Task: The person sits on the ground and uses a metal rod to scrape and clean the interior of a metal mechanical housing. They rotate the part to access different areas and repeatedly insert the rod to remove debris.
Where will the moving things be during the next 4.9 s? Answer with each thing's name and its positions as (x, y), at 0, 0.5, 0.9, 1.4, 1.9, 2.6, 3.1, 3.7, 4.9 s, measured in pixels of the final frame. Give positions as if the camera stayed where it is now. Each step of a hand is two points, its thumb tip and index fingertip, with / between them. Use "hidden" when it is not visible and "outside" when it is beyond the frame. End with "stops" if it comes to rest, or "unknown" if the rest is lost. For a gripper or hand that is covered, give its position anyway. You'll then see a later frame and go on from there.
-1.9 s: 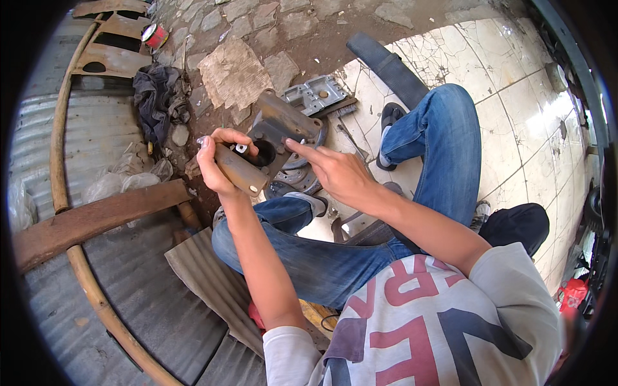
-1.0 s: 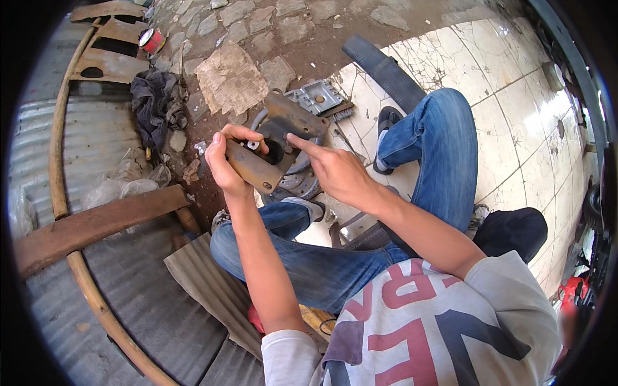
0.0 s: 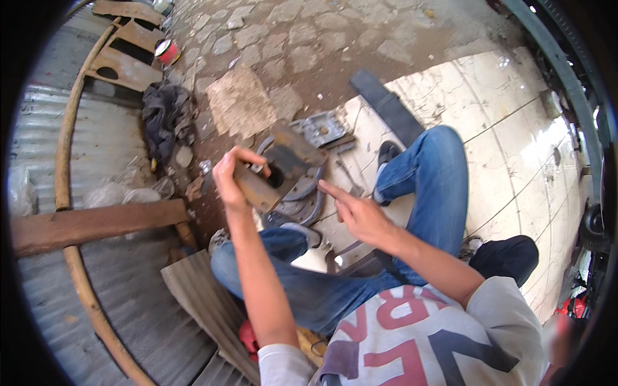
metal housing with rusty bracket: (276, 170) (278, 168) (270, 181) (275, 165) (273, 171) (279, 167) (273, 165) (274, 147) (269, 155)
thin rusty metal rod: (323, 186) (313, 124) (309, 127) (320, 112) (315, 114) (316, 120) (314, 111) (312, 101) (313, 111)
left hand: (221, 156)/(254, 165) (236, 158)/(251, 159) (218, 176)/(238, 169) (218, 167)/(236, 162) (238, 153)/(237, 132) (253, 174)/(275, 180) (252, 153)/(210, 141) (255, 157)/(227, 138) (247, 156)/(221, 137)
right hand: (337, 204)/(322, 180) (317, 145)/(309, 128) (308, 151)/(302, 133) (314, 139)/(307, 122) (309, 141)/(302, 132) (309, 141)/(303, 124) (285, 139)/(297, 131) (292, 122)/(303, 112) (294, 126)/(302, 123)

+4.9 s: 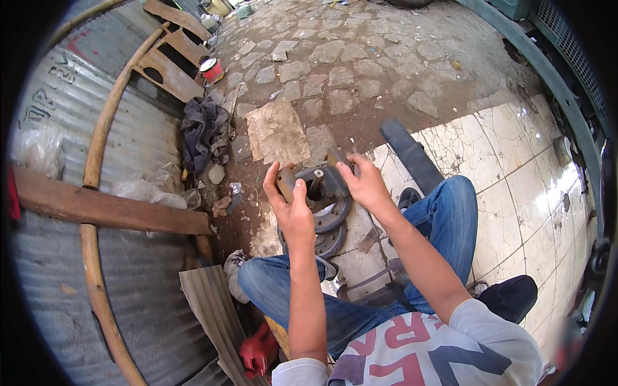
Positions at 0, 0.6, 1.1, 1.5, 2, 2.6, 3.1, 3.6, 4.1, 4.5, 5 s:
metal housing with rusty bracket: (315, 185) (317, 187) (326, 186) (326, 187) (334, 185) (330, 195) (326, 199) (321, 198) stops
thin rusty metal rod: (355, 153) (361, 150) (365, 148) (362, 160) (375, 194) (339, 221) (328, 218) (334, 215) (323, 218) (320, 220) (321, 210)
left hand: (299, 182)/(278, 162) (293, 190)/(278, 170) (315, 161)/(328, 160) (306, 157)/(308, 154) (317, 170)/(307, 154) (307, 184)/(317, 183) (297, 188)/(309, 191) (289, 187)/(304, 190) stops
right hand: (338, 164)/(344, 163) (342, 167)/(348, 166) (346, 164)/(354, 158) (345, 172)/(349, 171) (372, 217)/(368, 188) (337, 225)/(337, 210) (338, 227)/(330, 215) (340, 219)/(341, 211) (334, 226)/(329, 212) (333, 230)/(323, 213) (333, 226)/(323, 207)

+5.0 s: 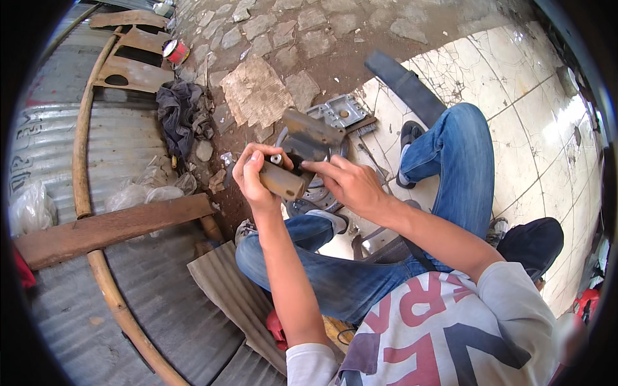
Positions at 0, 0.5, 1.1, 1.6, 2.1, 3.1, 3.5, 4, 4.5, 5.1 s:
thin rusty metal rod: (305, 168) (302, 171) (303, 162) (317, 158) (297, 186) (294, 181) (292, 181) (289, 183) (287, 178) (284, 183)
left hand: (257, 155)/(278, 151) (254, 154)/(276, 150) (253, 153)/(274, 149) (245, 157)/(255, 157) (233, 173)/(247, 167) (244, 173)/(260, 164) (248, 178)/(265, 169) (251, 184)/(268, 174) (250, 181)/(266, 175) (240, 186)/(257, 180)
right hand: (324, 183)/(307, 164) (320, 188)/(302, 168) (322, 184)/(304, 162) (334, 178)/(317, 154) (324, 194)/(301, 178) (326, 199)/(297, 172) (326, 205)/(298, 173) (323, 202)/(297, 178) (324, 203)/(294, 173) (320, 211)/(293, 181)

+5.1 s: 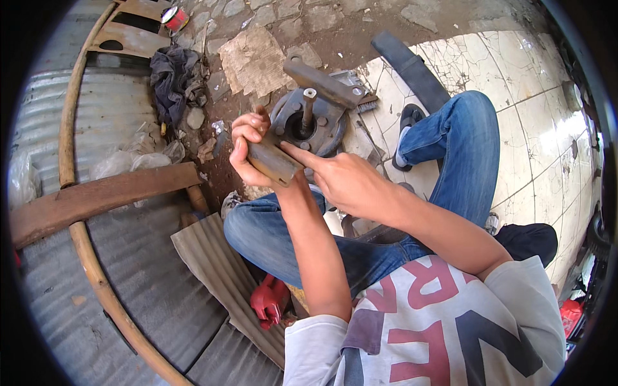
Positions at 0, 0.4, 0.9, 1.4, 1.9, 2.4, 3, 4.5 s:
metal housing with rusty bracket: (301, 125) (308, 130) (293, 127) (268, 149) (267, 153) (259, 150) (261, 147) (284, 73)
thin rusty metal rod: (284, 148) (299, 158) (379, 178) (348, 149) (294, 153) (281, 168) (299, 175) (318, 85)
left hand: (237, 147)/(256, 141) (242, 144)/(261, 139) (231, 149)/(248, 144) (210, 180)/(229, 176) (214, 184)/(231, 181) (211, 182)/(226, 177) (210, 176)/(226, 173) (308, 114)/(305, 108)
right hand: (320, 181)/(294, 146) (328, 183)/(307, 150) (393, 191)/(369, 163) (360, 167)/(349, 130) (330, 187)/(294, 154) (317, 175)/(280, 156) (336, 175)/(303, 164) (305, 51)/(302, 69)

